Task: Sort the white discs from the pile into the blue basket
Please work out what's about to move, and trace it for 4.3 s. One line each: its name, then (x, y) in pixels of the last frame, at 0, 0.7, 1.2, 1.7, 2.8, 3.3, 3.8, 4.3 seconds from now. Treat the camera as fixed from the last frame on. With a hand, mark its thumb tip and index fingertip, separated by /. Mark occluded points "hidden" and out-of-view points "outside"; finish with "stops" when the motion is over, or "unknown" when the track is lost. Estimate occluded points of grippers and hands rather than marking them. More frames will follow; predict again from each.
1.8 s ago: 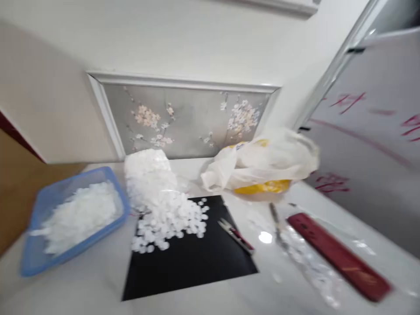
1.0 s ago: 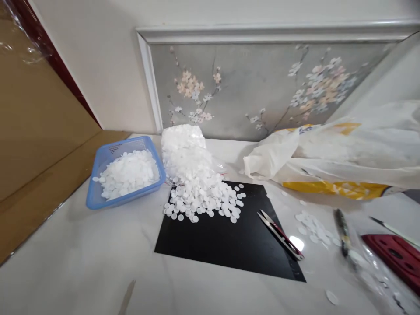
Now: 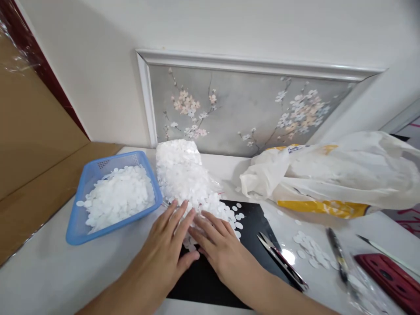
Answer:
small white disc: hidden hidden hidden (257, 312) (216, 249) (217, 250) (213, 246) (218, 243)
small white disc: hidden hidden outside outside outside outside (257, 314) (244, 254)
left hand: (192, 243)/(194, 213) (206, 258)/(212, 241) outside (236, 298)/outside (216, 238)/(220, 239) (222, 242)/(220, 241) (216, 247)/(220, 250) (219, 238)/(216, 248)
right hand: (200, 246)/(188, 228) (233, 230)/(226, 235) (235, 223)/(229, 229) (308, 312)/(298, 314) (239, 239)/(226, 240) (241, 245)/(230, 244) outside (246, 258)/(248, 258)

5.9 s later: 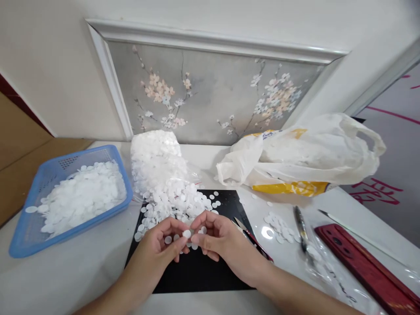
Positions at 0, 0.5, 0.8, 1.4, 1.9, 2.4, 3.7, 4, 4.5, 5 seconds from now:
left hand: (190, 232)/(189, 233) (188, 238)/(193, 242) (188, 238)/(194, 239) (177, 219)/(188, 226) (167, 221)/(178, 219) (184, 242)/(186, 245) (194, 239)/(194, 254) (187, 233)/(189, 230) (186, 232)/(182, 241) (177, 231)/(186, 232)
right hand: (191, 236)/(193, 231) (194, 228)/(195, 237) (191, 239)/(195, 238) (204, 212)/(210, 222) (197, 247)/(195, 246) (203, 238)/(207, 235) (190, 250)/(189, 256) (201, 221)/(206, 230) (188, 237)/(194, 244) (204, 226)/(209, 231)

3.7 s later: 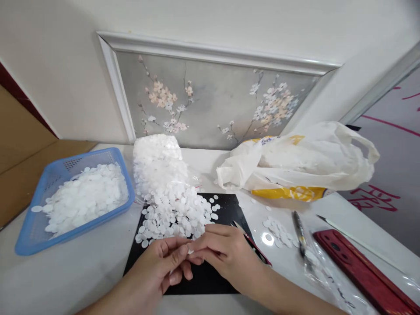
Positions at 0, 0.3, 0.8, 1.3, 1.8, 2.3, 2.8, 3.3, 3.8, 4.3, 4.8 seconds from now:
red-handled thread snips: (252, 243) (252, 243) (252, 243) (252, 243) (252, 243) (252, 243) (252, 243) (257, 228) (235, 256) stops
small white disc: hidden hidden hidden hidden hidden hidden (183, 251) (225, 254) stops
left hand: (195, 240)/(195, 256) (188, 234)/(189, 232) (187, 234)/(183, 242) (179, 232)/(187, 234) (191, 235)/(193, 231) (89, 170)/(90, 173) (184, 244)/(186, 240) (228, 245)/(222, 236) (231, 248)/(223, 233) (231, 250)/(224, 236) (235, 250)/(227, 236)
right hand: (191, 250)/(189, 257) (202, 222)/(206, 232) (189, 238)/(194, 246) (205, 228)/(209, 233) (200, 222)/(197, 230) (108, 188)/(108, 177) (236, 221)/(233, 218) (255, 231)/(245, 227) (240, 258)/(223, 239) (241, 261)/(225, 244) (241, 259)/(224, 244)

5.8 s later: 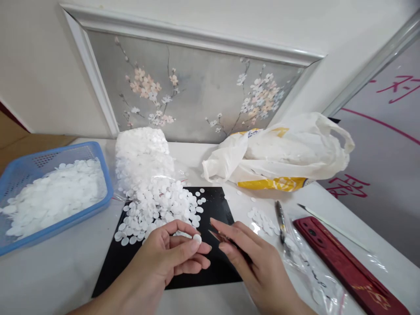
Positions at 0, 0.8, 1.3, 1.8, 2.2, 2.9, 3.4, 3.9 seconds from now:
red-handled thread snips: (228, 242) (213, 251) (213, 252) (212, 254) (213, 252) (212, 260) (209, 263) (213, 258)
small white disc: (197, 239) (201, 248) (202, 250) (201, 253) (199, 251) (202, 258) (201, 264) (199, 262)
left hand: (203, 235)/(194, 236) (210, 245)/(212, 249) (210, 245)/(212, 253) (208, 252)/(212, 259) (206, 245)/(207, 251) (209, 255)/(211, 265) (210, 260)/(209, 273) (213, 266)/(206, 271)
right hand: (225, 242)/(212, 223) (221, 255)/(204, 234) (221, 258)/(203, 238) (223, 258)/(206, 242) (223, 256)/(205, 236) (219, 263)/(202, 244) (219, 267)/(205, 250) (223, 260)/(205, 243)

